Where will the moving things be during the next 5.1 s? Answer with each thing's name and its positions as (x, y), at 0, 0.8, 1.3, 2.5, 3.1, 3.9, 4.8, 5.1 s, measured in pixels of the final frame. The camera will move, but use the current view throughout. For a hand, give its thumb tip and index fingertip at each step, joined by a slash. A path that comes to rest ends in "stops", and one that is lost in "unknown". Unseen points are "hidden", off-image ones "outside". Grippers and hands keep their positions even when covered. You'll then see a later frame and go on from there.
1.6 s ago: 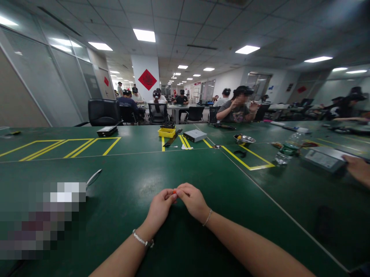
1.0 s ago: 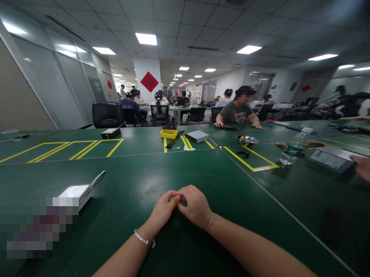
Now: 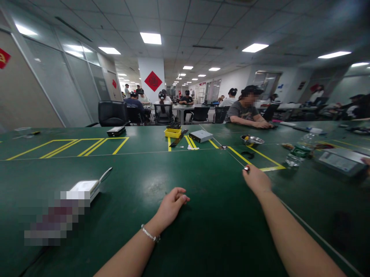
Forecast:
small orange plastic cap: (246, 169) (269, 182) (269, 182) (269, 182) hidden hidden (190, 193) (191, 191)
small black and metal switch part: (247, 168) (271, 181) hidden (194, 184) (189, 188) (183, 194) (183, 195) (182, 197)
left hand: (186, 196)/(186, 192) (180, 198)/(184, 186) (181, 204)/(185, 190) (185, 195)/(184, 188) (181, 192)/(184, 193) (183, 195)/(184, 192) (183, 194)/(186, 194) (186, 202)/(183, 196)
right hand: (244, 170)/(245, 170) (203, 184)/(204, 173) (249, 174)/(256, 172) (197, 187)/(193, 182) (254, 175)/(259, 172) (208, 181)/(206, 179) (192, 189)/(191, 191) (191, 190)/(191, 188)

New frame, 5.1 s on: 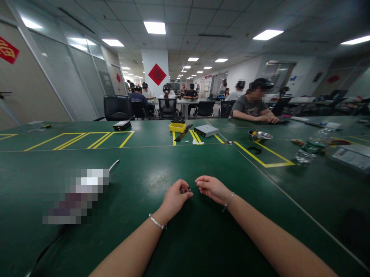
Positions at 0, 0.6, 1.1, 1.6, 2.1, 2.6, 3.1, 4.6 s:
small orange plastic cap: (198, 183) (195, 182) (191, 186) (189, 186) (193, 190) (193, 188) (231, 162) hidden
small black and metal switch part: (188, 189) hidden hidden hidden hidden (191, 188) (231, 161) hidden
left hand: (191, 194)/(189, 189) (188, 186)/(192, 187) (190, 189)/(193, 189) (187, 187)/(190, 188) (190, 187)/(192, 190) (191, 187)/(193, 190) (189, 190)/(190, 185) (190, 196)/(191, 186)
right hand: (197, 183)/(196, 181) (196, 181)/(194, 180) (191, 184)/(190, 185) (192, 186)/(187, 187) (189, 192)/(189, 188) (191, 191)/(190, 187) (229, 166)/(230, 163) (270, 170)/(282, 170)

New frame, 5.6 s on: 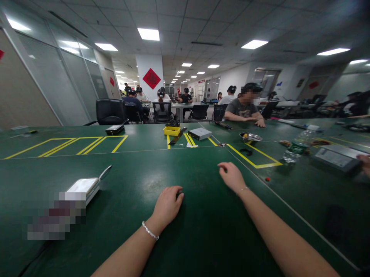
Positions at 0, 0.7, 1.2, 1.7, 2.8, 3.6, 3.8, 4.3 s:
small orange plastic cap: (268, 179) (268, 179) hidden hidden (181, 185) (178, 188) (177, 187) (186, 181)
small black and metal switch part: hidden hidden hidden hidden (174, 184) (176, 188) (175, 186) (185, 182)
left hand: (183, 195)/(183, 190) (178, 190)/(182, 189) (178, 190)/(183, 188) (177, 186)/(176, 184) (173, 183)/(176, 185) (178, 190)/(175, 186) (177, 188)/(173, 185) (182, 193)/(177, 180)
right hand: (223, 170)/(219, 167) (231, 167)/(231, 161) (263, 178)/(262, 178) (208, 175)/(206, 173) (185, 184)/(183, 182) (180, 186)/(179, 185) (180, 185)/(177, 184) (188, 177)/(186, 176)

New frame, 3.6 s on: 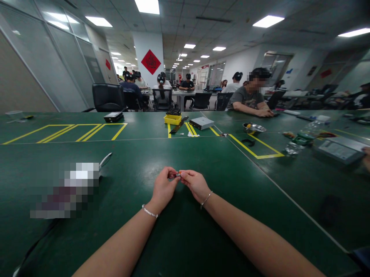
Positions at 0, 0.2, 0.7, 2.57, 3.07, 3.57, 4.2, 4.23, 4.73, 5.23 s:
small orange plastic cap: (180, 175) (179, 175) (188, 169) hidden hidden hidden (271, 168) (271, 168) hidden hidden
small black and metal switch part: (177, 175) (176, 174) (185, 170) hidden hidden hidden hidden hidden hidden hidden
left hand: (179, 178)/(176, 174) (178, 176)/(174, 173) (183, 180)/(178, 168) (181, 180)/(182, 173) (182, 181)/(182, 173) (182, 181)/(182, 174) (183, 178)/(186, 177) (183, 179)/(186, 177) (182, 175)/(181, 180) (184, 180)/(185, 178)
right hand: (181, 173)/(180, 173) (181, 172)/(178, 171) (189, 165)/(187, 164) (264, 165)/(275, 166) (265, 166)/(272, 166) (267, 165)/(267, 166) (183, 182)/(179, 177) (182, 183)/(178, 177) (257, 163)/(264, 160) unknown

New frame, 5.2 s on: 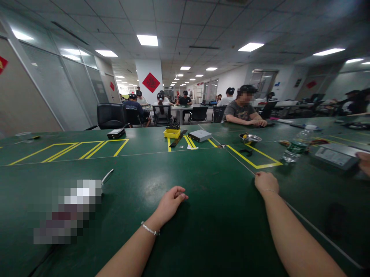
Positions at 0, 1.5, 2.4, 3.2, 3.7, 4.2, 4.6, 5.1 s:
small orange plastic cap: hidden (187, 188) (187, 189) (188, 189) (188, 189) (184, 190) (183, 190) (208, 171)
small black and metal switch part: hidden (182, 190) (180, 188) (180, 188) (181, 191) (181, 191) (181, 191) (206, 172)
left hand: (184, 194)/(186, 192) (182, 193)/(182, 190) (179, 187)/(182, 193) (179, 188)/(182, 192) (182, 194)/(181, 192) (183, 193)/(181, 193) (181, 192)/(179, 194) (183, 199)/(181, 187)

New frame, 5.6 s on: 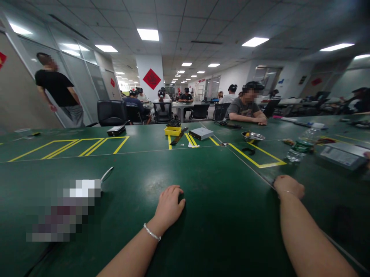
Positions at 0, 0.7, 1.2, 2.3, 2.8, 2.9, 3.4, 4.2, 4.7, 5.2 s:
small orange plastic cap: (236, 175) (276, 182) (276, 182) (276, 182) (276, 182) (276, 182) (247, 182) (191, 183) (187, 188) (190, 188)
small black and metal switch part: (236, 175) (278, 180) hidden hidden hidden hidden hidden hidden (179, 190) (180, 190)
left hand: (183, 200)/(184, 194) (184, 201)/(185, 187) (185, 200)/(186, 189) (184, 192)/(183, 188) (181, 190)/(182, 194) (180, 190)/(182, 194) (180, 189)/(182, 194) (180, 191)/(180, 192) stops

